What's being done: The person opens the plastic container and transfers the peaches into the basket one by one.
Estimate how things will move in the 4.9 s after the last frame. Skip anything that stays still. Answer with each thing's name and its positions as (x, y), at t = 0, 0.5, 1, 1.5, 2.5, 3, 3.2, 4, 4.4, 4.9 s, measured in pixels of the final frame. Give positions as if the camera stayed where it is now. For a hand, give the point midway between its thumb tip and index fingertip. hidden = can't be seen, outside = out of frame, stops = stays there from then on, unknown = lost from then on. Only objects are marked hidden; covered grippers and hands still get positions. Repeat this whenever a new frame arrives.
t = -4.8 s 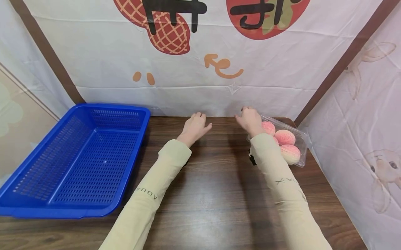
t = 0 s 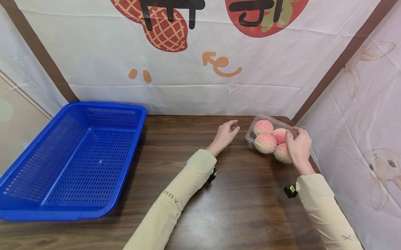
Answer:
clear plastic clamshell container of peaches: (275, 139) (275, 139) (275, 139) (276, 139) (276, 139) (272, 140) (269, 139) (262, 139) (259, 139) (257, 140)
left hand: (230, 124) (233, 127) (236, 130) (237, 131) (239, 132) (236, 131) (234, 131) (227, 132) (224, 133) (221, 134)
right hand: (282, 129) (290, 133) (294, 138) (297, 143) (294, 146) (289, 149) (286, 147) (280, 143) (277, 143) (276, 144)

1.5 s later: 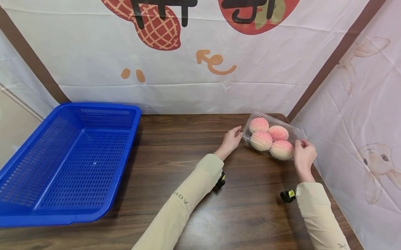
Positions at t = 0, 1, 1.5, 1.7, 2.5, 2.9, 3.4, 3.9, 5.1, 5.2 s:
clear plastic clamshell container of peaches: (271, 137) (271, 137) (267, 137) (265, 137) (258, 136) (255, 137) (252, 137) (249, 138) (241, 139) (240, 139)
left hand: (233, 129) (235, 131) (232, 130) (230, 129) (223, 130) (220, 132) (217, 133) (214, 135) (205, 139) (205, 139)
right hand: (292, 140) (289, 143) (285, 146) (282, 144) (276, 140) (273, 141) (272, 141) (269, 142) (260, 141) (259, 141)

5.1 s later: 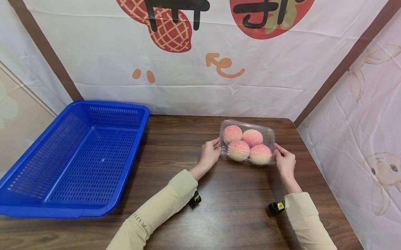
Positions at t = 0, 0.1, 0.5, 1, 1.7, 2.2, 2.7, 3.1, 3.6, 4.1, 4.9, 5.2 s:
clear plastic clamshell container of peaches: (247, 143) (247, 143) (244, 144) (240, 144) (233, 145) (228, 146) (224, 147) (220, 148) (216, 148) (211, 150) stops
left hand: (212, 142) (211, 142) (208, 143) (204, 146) (197, 148) (192, 149) (188, 152) (184, 153) (180, 154) (175, 155) stops
right hand: (267, 147) (266, 147) (264, 147) (260, 147) (253, 147) (248, 148) (244, 148) (241, 148) (237, 149) (233, 149) stops

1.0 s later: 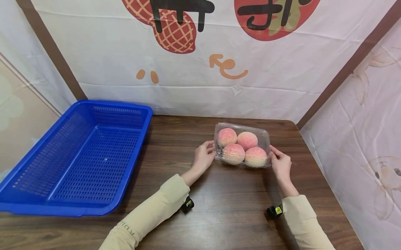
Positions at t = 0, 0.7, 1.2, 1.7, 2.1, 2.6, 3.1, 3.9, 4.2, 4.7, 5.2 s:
clear plastic clamshell container of peaches: (242, 146) (235, 147) (230, 147) (226, 148) (223, 149) (219, 149) (214, 151) stops
left hand: (207, 146) (199, 149) (195, 150) (190, 152) (186, 154) (182, 154) (177, 155) stops
right hand: (262, 149) (255, 149) (251, 149) (246, 149) (243, 150) (240, 151) (235, 151) (234, 151) (234, 151) (235, 153) (236, 157)

